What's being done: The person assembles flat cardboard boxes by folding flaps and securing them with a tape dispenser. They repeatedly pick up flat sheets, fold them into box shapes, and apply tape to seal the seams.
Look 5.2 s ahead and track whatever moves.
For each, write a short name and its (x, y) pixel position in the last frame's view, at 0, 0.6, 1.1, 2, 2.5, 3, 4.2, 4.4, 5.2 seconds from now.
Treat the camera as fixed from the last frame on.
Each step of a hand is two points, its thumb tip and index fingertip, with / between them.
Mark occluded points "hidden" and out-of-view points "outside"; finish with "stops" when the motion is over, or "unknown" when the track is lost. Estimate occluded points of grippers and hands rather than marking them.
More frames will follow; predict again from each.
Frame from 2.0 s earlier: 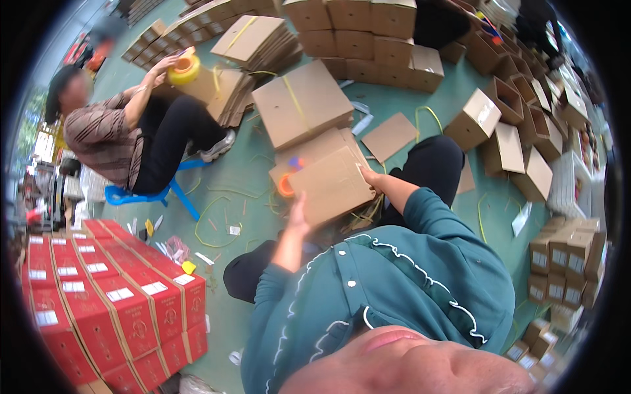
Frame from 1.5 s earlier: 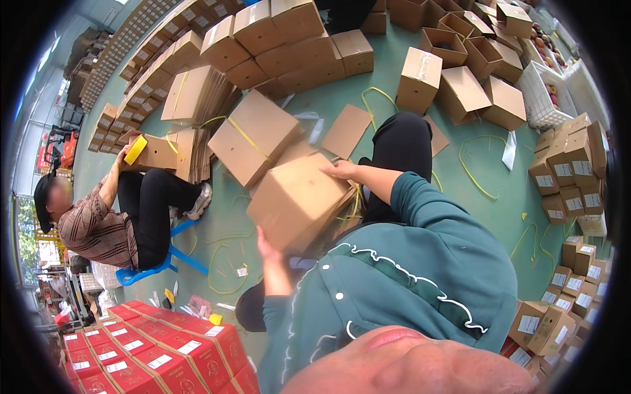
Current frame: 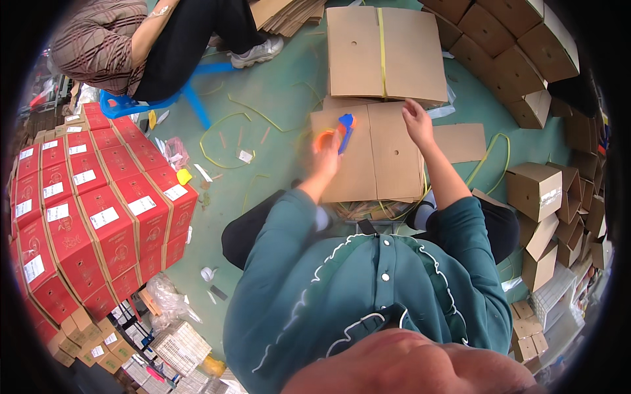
blue and orange tape dispenser: (335, 136) (266, 157) stops
bundle of flat cardboard boxes: (385, 54) (388, 54) (393, 43) (318, 152) (365, 168) (374, 160) stops
yellow plastic strap: (383, 53) (386, 52) (403, 46) (370, 143) (356, 173) (376, 160) stops
left hand: (339, 155)/(334, 132) (279, 163)/(261, 155) (297, 130)/(289, 125) (311, 144)/(328, 138) (358, 139)/(358, 146) (378, 153)/(376, 155) (367, 166)/(364, 157) (372, 162)/(370, 154) (369, 153)/(369, 153)
right hand: (403, 111)/(408, 103) (379, 70)/(385, 73) (399, 27)/(393, 29) (377, 164)/(370, 162) (435, 176)/(416, 179) (413, 189)/(429, 180) (372, 176)/(370, 170) stops

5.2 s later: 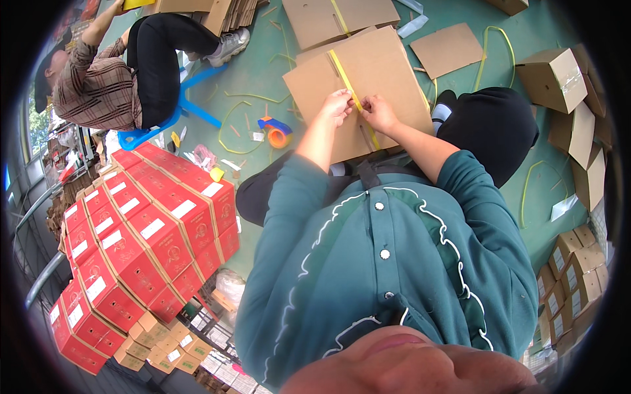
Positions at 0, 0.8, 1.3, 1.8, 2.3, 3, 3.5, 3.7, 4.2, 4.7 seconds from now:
left hand: (351, 91)/(352, 91) (360, 114)/(357, 103) (366, 122)/(358, 102) (365, 117)/(357, 99) (365, 112)/(347, 88) (364, 113)/(350, 94) (358, 105)/(357, 103) (361, 105)/(363, 108) (365, 100)/(367, 103) (370, 104)/(364, 106)
right hand: (364, 110)/(363, 103) (361, 113)/(355, 110) (365, 114)/(359, 105) (365, 112)/(363, 108) (367, 110)/(370, 108) (368, 88)/(369, 87) (352, 88)/(349, 96) (353, 87)/(351, 96) (359, 84)/(355, 91) (362, 96)/(366, 99)

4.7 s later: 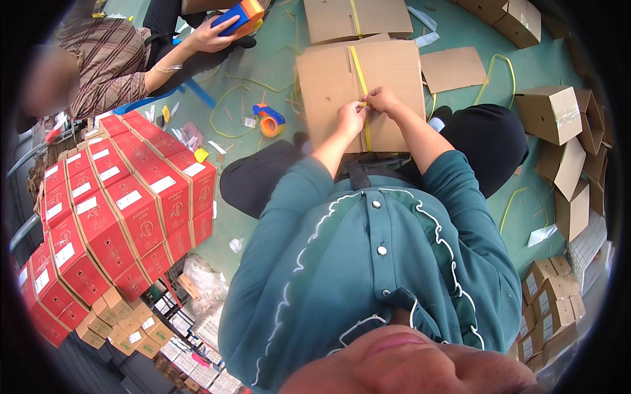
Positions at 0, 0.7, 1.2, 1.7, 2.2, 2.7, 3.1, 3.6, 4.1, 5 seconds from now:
bundle of flat cardboard boxes: (361, 97) (361, 97) (361, 97) (361, 97) (361, 97) (370, 101) (363, 96) (353, 126) (367, 93) (376, 98)
yellow plastic strap: (365, 96) (361, 97) (365, 100) (366, 97) (365, 68) (432, 13) (443, 10) outside (200, 203) (254, 228)
left hand: (369, 107)/(362, 107) (363, 109)/(360, 103) (366, 134)/(364, 132) (363, 122)/(362, 123) (381, 145)/(378, 155) (360, 157)/(362, 154) (369, 135)/(367, 125) (335, 40)/(349, 21) (208, 240)/(209, 242) (224, 127)/(229, 115)
right hand: (362, 98)/(364, 101) (362, 99)/(363, 104) (363, 97)/(363, 102) (366, 92)/(364, 98) (371, 79)/(369, 85) outside unknown

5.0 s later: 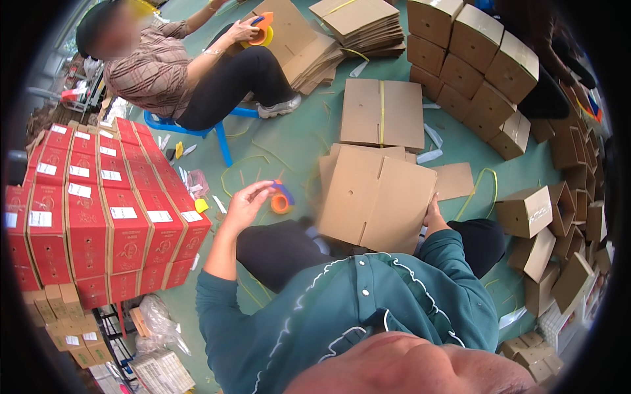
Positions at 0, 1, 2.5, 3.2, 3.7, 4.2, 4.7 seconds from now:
bundle of flat cardboard boxes: (377, 199) (371, 190) (369, 220) (369, 220) (369, 220) hidden hidden
bundle of flat cardboard boxes: (383, 114) (383, 114) (378, 111) (370, 104) (368, 182) (371, 204) (368, 198)
yellow plastic strap: (383, 113) (383, 113) (378, 111) (375, 105) (367, 180) (370, 201) (367, 195)
left hand: (267, 192)/(271, 183) outside (339, 121)/(342, 132) (311, 121)/(321, 125) (314, 179)/(324, 183) (338, 212)/(335, 203) (361, 199)/(363, 194)
right hand: (436, 192)/(416, 198) (429, 181)/(430, 183) (425, 119)/(410, 128) (429, 117)/(418, 122) (424, 184)/(414, 186) (416, 199)/(425, 194) (363, 217)/(358, 214)

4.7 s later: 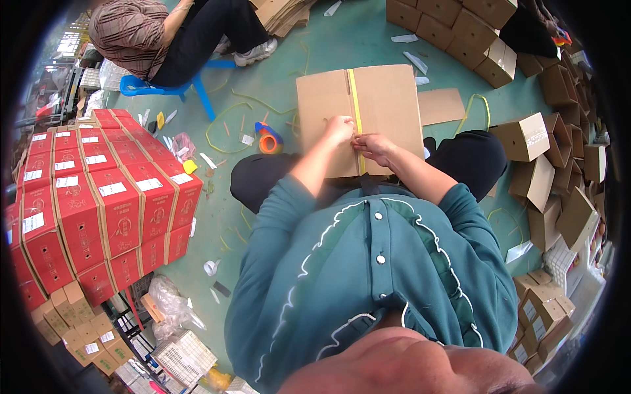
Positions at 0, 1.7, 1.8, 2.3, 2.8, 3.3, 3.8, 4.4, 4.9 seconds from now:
yellow plastic strap: (357, 116) (362, 113) (363, 112) (364, 110) (369, 110) (371, 108) (373, 107) (369, 111) (367, 110)
left hand: (351, 124)/(352, 120) (357, 136)/(347, 123) (356, 136)/(347, 118) (355, 134)/(348, 119) (356, 136)/(351, 120) (360, 134)/(353, 116) (359, 131)/(351, 110) stops
right hand: (356, 140)/(350, 139) (352, 115)/(352, 117) (351, 116)/(353, 118) (351, 118)/(351, 119) (359, 138)/(361, 133) (363, 134)/(365, 132) (367, 114)/(367, 112) (357, 119)/(361, 119) (359, 118)/(357, 120)

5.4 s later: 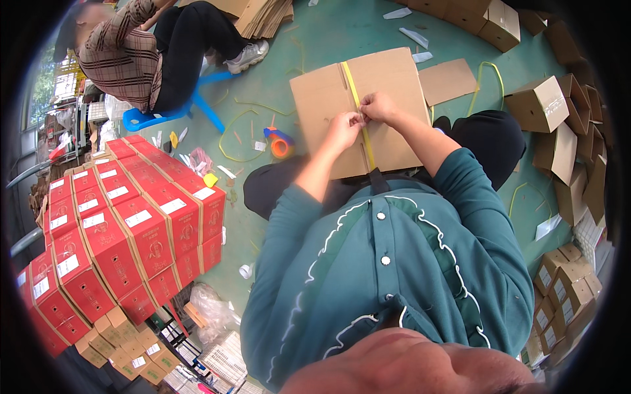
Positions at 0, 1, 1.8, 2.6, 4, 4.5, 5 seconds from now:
yellow plastic strap: (360, 111) (355, 66) outside (277, 150) hidden hidden hidden
flat brown cardboard box blank: hidden hidden hidden hidden (367, 111) (349, 103) (357, 144)
left hand: (363, 126)/(361, 125) (384, 168)/(384, 168) (349, 83)/(316, 42) (233, 89)/(241, 52) (271, 142)/(271, 135) (292, 118)/(284, 117) (263, 137)/(232, 128)
right hand: (360, 109)/(360, 111) (371, 63)/(370, 68) unknown

